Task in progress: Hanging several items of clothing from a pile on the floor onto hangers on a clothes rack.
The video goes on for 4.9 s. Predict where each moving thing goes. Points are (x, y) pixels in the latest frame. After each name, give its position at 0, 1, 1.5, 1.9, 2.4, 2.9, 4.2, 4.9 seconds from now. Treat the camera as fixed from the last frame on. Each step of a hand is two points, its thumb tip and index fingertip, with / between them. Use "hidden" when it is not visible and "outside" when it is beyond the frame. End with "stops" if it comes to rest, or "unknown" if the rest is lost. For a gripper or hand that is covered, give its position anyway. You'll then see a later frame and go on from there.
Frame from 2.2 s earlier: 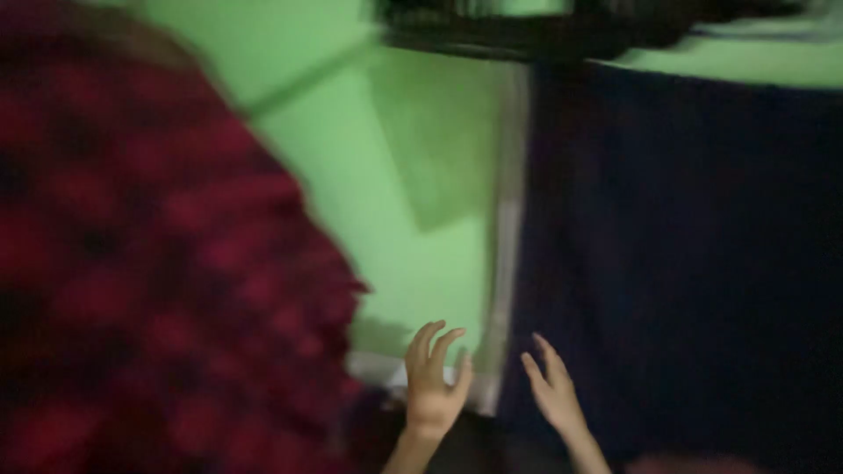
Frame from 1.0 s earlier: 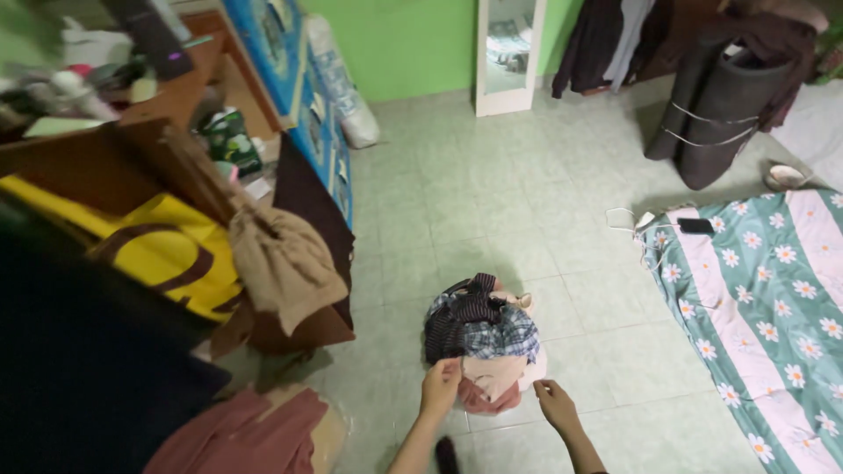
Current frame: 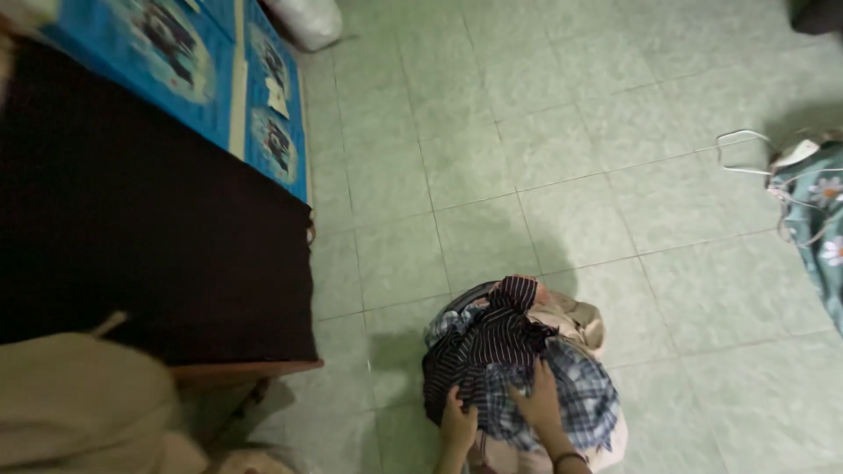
black pinstriped shirt: (485, 349) (499, 387) (440, 347) (337, 406) outside outside outside outside
left hand: (475, 401)/(459, 387) (486, 438)/(477, 425) outside outside unknown
right hand: (510, 384)/(539, 357) (534, 386)/(538, 385) (479, 445)/(477, 426) unknown

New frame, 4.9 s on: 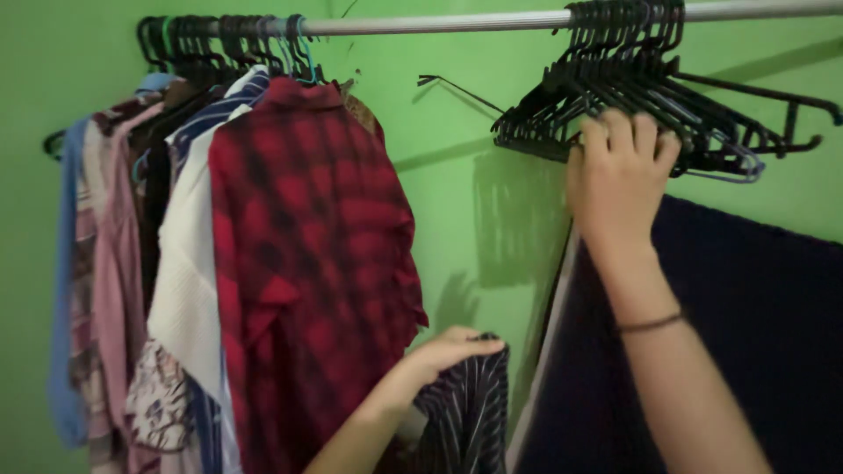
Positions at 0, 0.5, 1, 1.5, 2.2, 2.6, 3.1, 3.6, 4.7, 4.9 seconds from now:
black pinstriped shirt: (468, 408) (452, 295) (429, 302) (428, 350) (453, 370) (478, 371) (499, 367) (543, 354) (558, 229) (552, 214)
black plastic hanger: hidden (548, 109) (493, 174) (490, 261) (490, 297) (474, 294) (498, 283) (567, 264) (548, 102) (544, 89)
left hand: (497, 349)/(498, 357) (465, 243)/(474, 238) (431, 232)/(435, 214) (452, 272)/(477, 255) (479, 276)/(484, 271) (465, 292)/(460, 289) (491, 278)/(486, 274) (463, 271)/(467, 257) (485, 133)/(475, 124) (488, 119)/(478, 110)
right hand: (582, 152)/(587, 132) (586, 110)/(595, 114) (560, 186)/(571, 185) (548, 275)/(556, 272) (517, 351)/(517, 351) (544, 322)/(536, 308) (529, 309)/(531, 288) (608, 284)/(616, 271) (591, 111)/(588, 96) (581, 89)/(585, 78)

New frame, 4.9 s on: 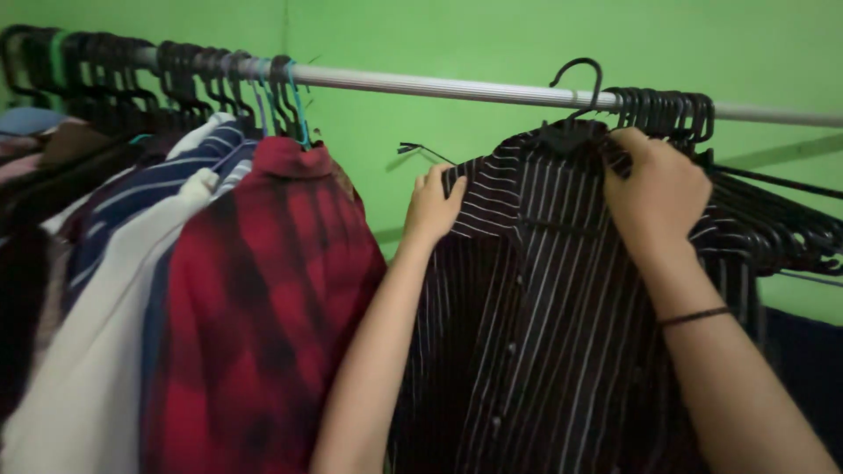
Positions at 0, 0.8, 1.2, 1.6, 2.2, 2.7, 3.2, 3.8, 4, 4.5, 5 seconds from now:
black pinstriped shirt: (566, 316) (529, 309) (529, 306) (536, 314) (533, 312) (538, 318) (543, 318) (538, 321) stops
black plastic hanger: (566, 153) (510, 160) (510, 160) (510, 160) (510, 160) (510, 160) (510, 160) (510, 160) (510, 160) (510, 160) (532, 157)
left hand: (465, 179)/(448, 165) (494, 274)/(475, 273) (485, 283)/(483, 274) (490, 283)/(492, 273) (494, 280)/(500, 273) (496, 281)/(501, 274) (500, 276)/(507, 273) (497, 270)/(502, 270) (499, 270)/(502, 270) (486, 258)/(473, 244) (424, 192)/(416, 179)
right hand: (611, 155)/(618, 141) (592, 300)/(598, 299) (520, 289)/(528, 284) (505, 285)/(516, 292) (510, 280)/(516, 272) (521, 278)/(514, 274) (513, 282)/(514, 274) (501, 281)/(506, 268) (507, 281)/(510, 271) (531, 273)/(525, 272) (678, 237)/(683, 227)

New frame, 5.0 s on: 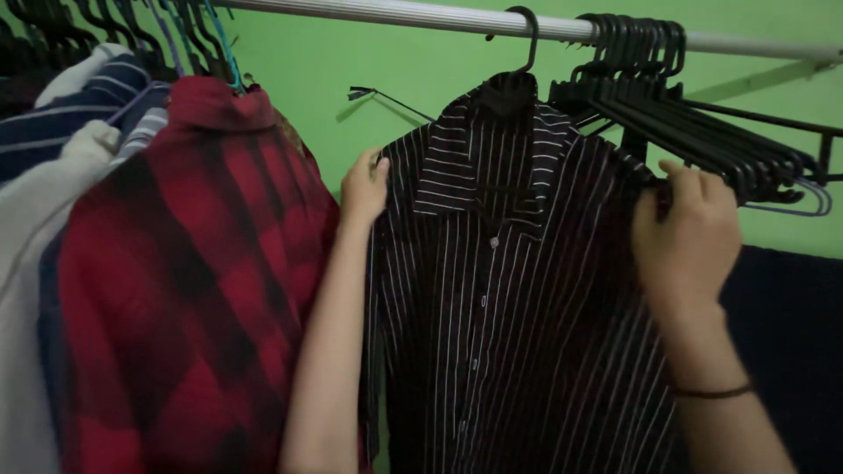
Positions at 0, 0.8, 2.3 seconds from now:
black pinstriped shirt: (514, 290) (500, 271) (327, 301)
black plastic hanger: (504, 113) (478, 91) (277, 68)
left hand: (383, 158)/(373, 144) (352, 154)/(350, 146) (237, 121)/(221, 106)
right hand: (653, 193)/(659, 182) (645, 140)/(615, 142) (345, 148)/(327, 133)

